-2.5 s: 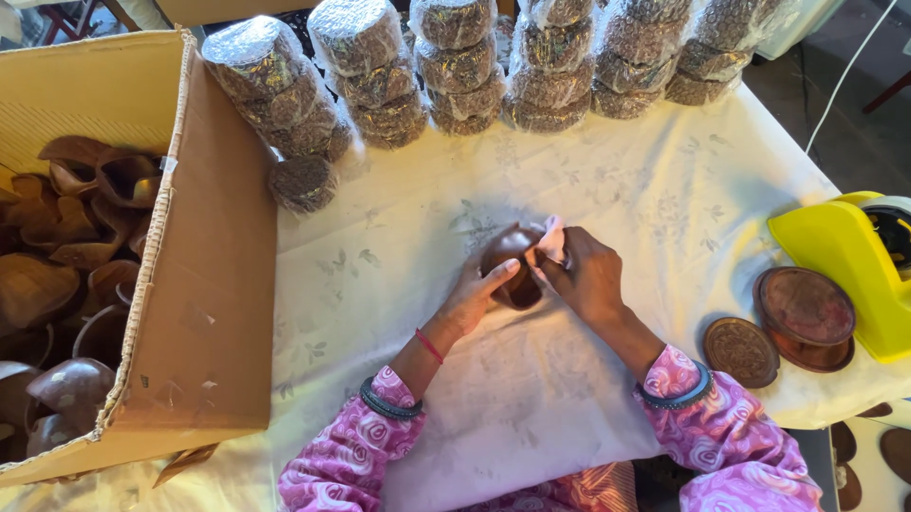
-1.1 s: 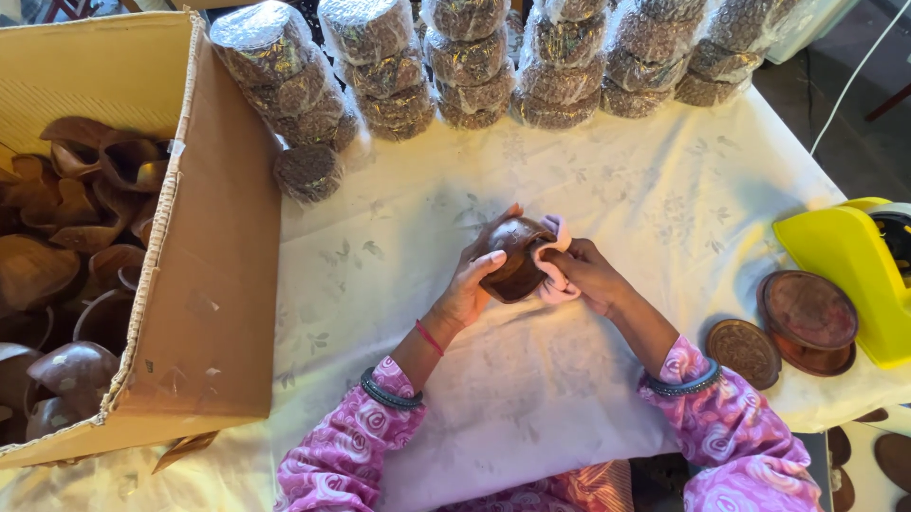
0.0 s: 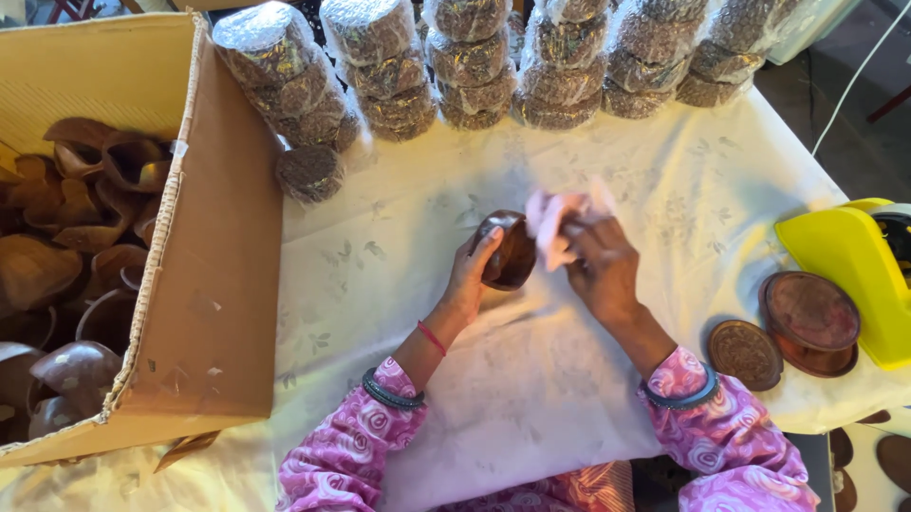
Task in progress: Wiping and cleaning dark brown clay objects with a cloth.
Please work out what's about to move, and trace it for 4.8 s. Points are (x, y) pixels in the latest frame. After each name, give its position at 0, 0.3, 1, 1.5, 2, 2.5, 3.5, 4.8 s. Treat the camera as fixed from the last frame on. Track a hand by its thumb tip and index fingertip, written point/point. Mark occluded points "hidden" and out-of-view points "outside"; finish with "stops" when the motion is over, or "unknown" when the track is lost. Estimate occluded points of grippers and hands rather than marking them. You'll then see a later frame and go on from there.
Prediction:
dark brown clay bowl: (507, 250) (510, 250) (511, 245) (517, 249) (508, 255) (478, 236) (494, 242) (510, 248)
pink cloth: (559, 222) (530, 244) (568, 240) (555, 254) (533, 241) (564, 236) (518, 295) (558, 249)
left hand: (493, 231)/(510, 223) (511, 241)/(514, 219) (487, 235)/(505, 218) (511, 246)/(513, 214) (521, 250)/(511, 214) (445, 220)/(473, 210) (467, 230)/(482, 215) (467, 231)/(497, 223)
right hand: (565, 248)/(570, 220) (541, 275)/(525, 258) (563, 244)/(560, 243) (544, 257)/(553, 251) (545, 279)/(518, 251) (556, 260)/(553, 252) (514, 307)/(492, 275) (556, 234)/(543, 219)

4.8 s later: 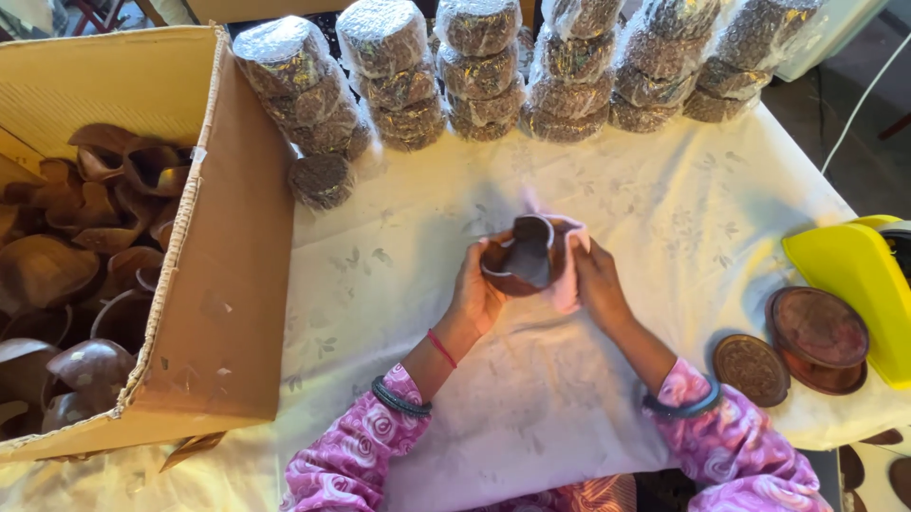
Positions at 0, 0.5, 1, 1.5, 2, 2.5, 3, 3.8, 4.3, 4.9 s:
dark brown clay bowl: (521, 257) (505, 233) (517, 225) (524, 261) (529, 246) (503, 244) (522, 251) (541, 275) (530, 264) (534, 269)
pink cloth: (569, 259) (542, 217) (525, 260) (566, 260) (555, 242) (576, 240) (550, 255) (570, 260) (562, 256) (571, 272)
left hand: (479, 239)/(508, 231) (477, 235)/(494, 229) (470, 236)/(489, 223) (496, 240)/(512, 223) (509, 234)/(515, 241) (498, 235)/(506, 235) (527, 262)/(539, 255) (545, 318)/(557, 282) (522, 303)/(543, 292) (515, 306)/(522, 297)
right hand: (567, 245)/(554, 229) (547, 275)/(540, 234) (554, 287)/(541, 273) (564, 250)/(552, 235) (556, 258)/(578, 225) (584, 247)/(586, 238) (559, 272)/(548, 227) (565, 248)/(554, 238) (566, 275)/(549, 238) (565, 261)/(554, 236)

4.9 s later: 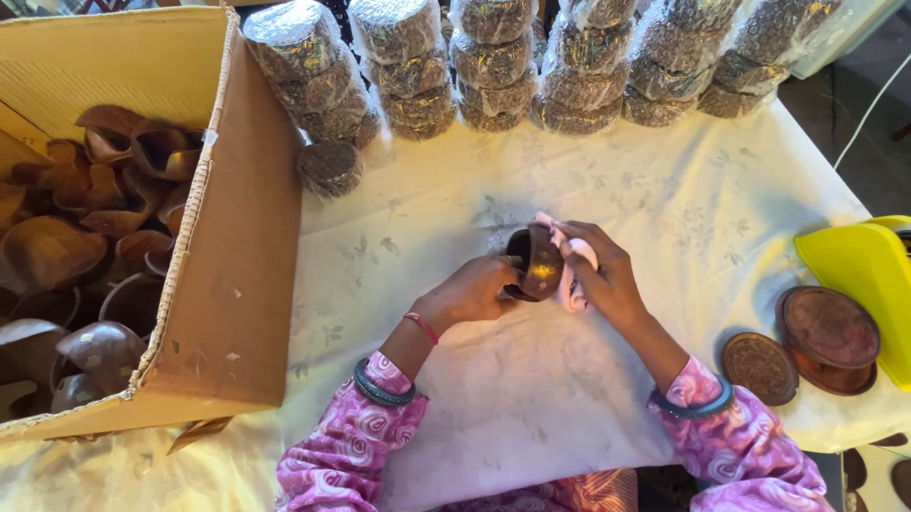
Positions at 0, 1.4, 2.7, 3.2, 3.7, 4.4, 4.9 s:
dark brown clay bowl: (534, 263) (512, 243) (509, 236) (521, 239) (533, 243) (516, 253) (507, 265)
pink cloth: (572, 267) (538, 245) (541, 267) (559, 261) (569, 256) (590, 235) (507, 248)
left hand: (514, 301)/(522, 292) (524, 292)/(529, 270) (527, 279)/(528, 270) (530, 286)/(540, 266) (512, 288)/(528, 275) (482, 222)/(487, 208) (479, 215)/(491, 210)
right hand: (566, 256)/(555, 230) (540, 296)/(521, 262) (542, 270)/(541, 235) (557, 254)/(557, 224) (572, 244)/(564, 227) (621, 216)/(615, 213) (515, 256)/(518, 233)

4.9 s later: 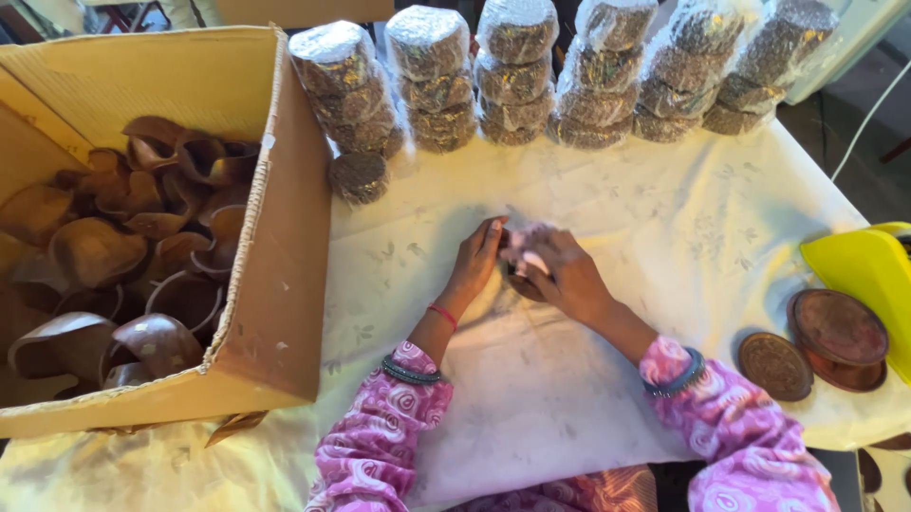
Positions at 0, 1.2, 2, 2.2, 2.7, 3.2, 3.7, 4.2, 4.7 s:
dark brown clay bowl: (524, 270) (518, 235) (514, 233) (503, 240) (511, 235) (508, 237) (505, 238) stops
pink cloth: (527, 252) (536, 247) (538, 227) (518, 251) stops
left hand: (497, 224)/(507, 219) (497, 213)/(515, 194) (514, 232)/(497, 191) (488, 215)/(504, 198) (492, 214)/(517, 210) (485, 211)/(499, 193) (489, 211)/(504, 198) (474, 221)/(506, 226) (480, 210)/(514, 214)
right hand: (534, 259)/(537, 238) (522, 262)/(524, 223) (525, 240)/(521, 216) (516, 259)/(515, 226) (509, 255)/(513, 224) (523, 254)/(511, 228) (518, 258)/(512, 234) (512, 249)/(506, 221) (524, 264)/(513, 228)

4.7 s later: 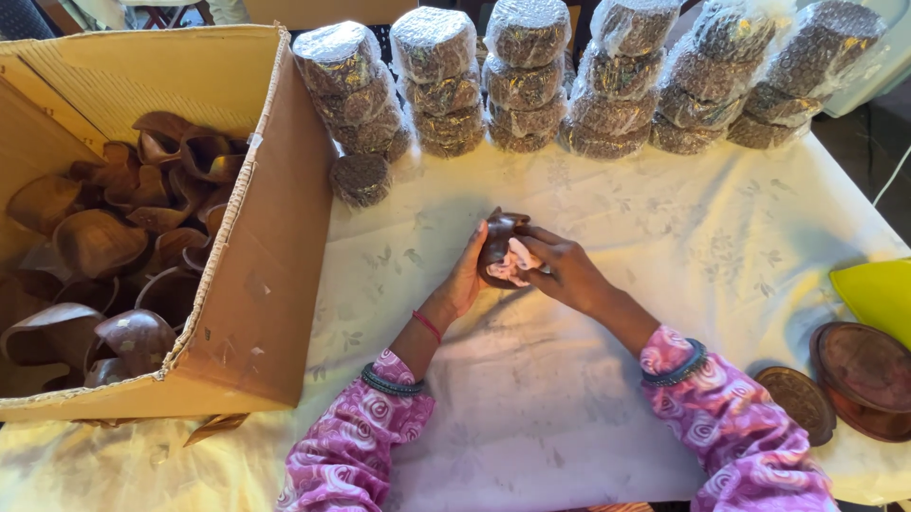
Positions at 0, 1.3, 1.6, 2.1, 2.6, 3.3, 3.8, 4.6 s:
pink cloth: (514, 262) (521, 251) (540, 235) (540, 245) (541, 245) (522, 259) (527, 262) (537, 253)
left hand: (479, 224)/(516, 229) (486, 226)/(508, 207) (504, 241)/(494, 205) (508, 242)/(498, 207) (505, 238)/(497, 205) (495, 230)/(504, 208) (497, 227)/(523, 234) (505, 239)/(497, 204)
right hand: (524, 281)/(513, 243) (523, 274)/(520, 243) (529, 256)/(522, 227) (522, 261)/(523, 230) (521, 261)/(521, 243) (523, 272)/(516, 242) (521, 272)/(517, 249) (528, 261)/(519, 244)

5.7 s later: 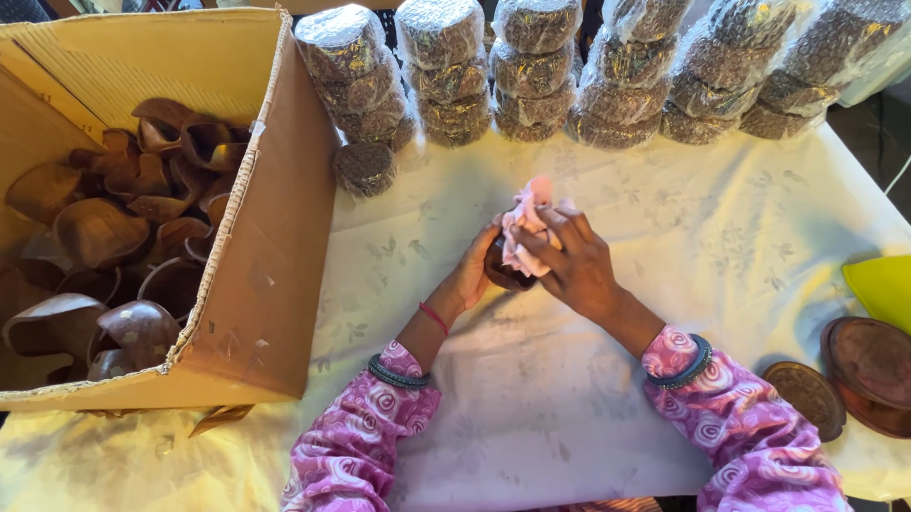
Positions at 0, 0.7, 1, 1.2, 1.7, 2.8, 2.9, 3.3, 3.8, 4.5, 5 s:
dark brown clay bowl: (510, 262) (524, 267) (516, 244) (516, 247) (521, 255) (538, 245) (542, 248) (554, 262) (562, 257) (563, 261) (599, 232)
pink cloth: (527, 230) (547, 233) (576, 214) (552, 232) (556, 233) (571, 230) (574, 231) (574, 234) (644, 249) (647, 273) (646, 275)
left hand: (493, 219)/(524, 224) (516, 232)/(538, 213) (500, 226)/(502, 195) (507, 232)/(502, 194) (516, 237)/(528, 212) (503, 227)/(507, 207) (504, 233)/(498, 208) (528, 273)/(509, 236) (544, 293)/(527, 234) (532, 294)/(539, 272) (601, 457)/(608, 423)
right hand: (535, 260)/(521, 229) (544, 243)/(548, 206) (564, 217)/(568, 198) (542, 240)/(544, 213) (548, 237)/(556, 210) (561, 234)/(570, 207) (564, 235)/(575, 214) (565, 246)/(577, 224) (627, 256)/(642, 244) (645, 289)/(655, 245) (647, 296)/(654, 248)

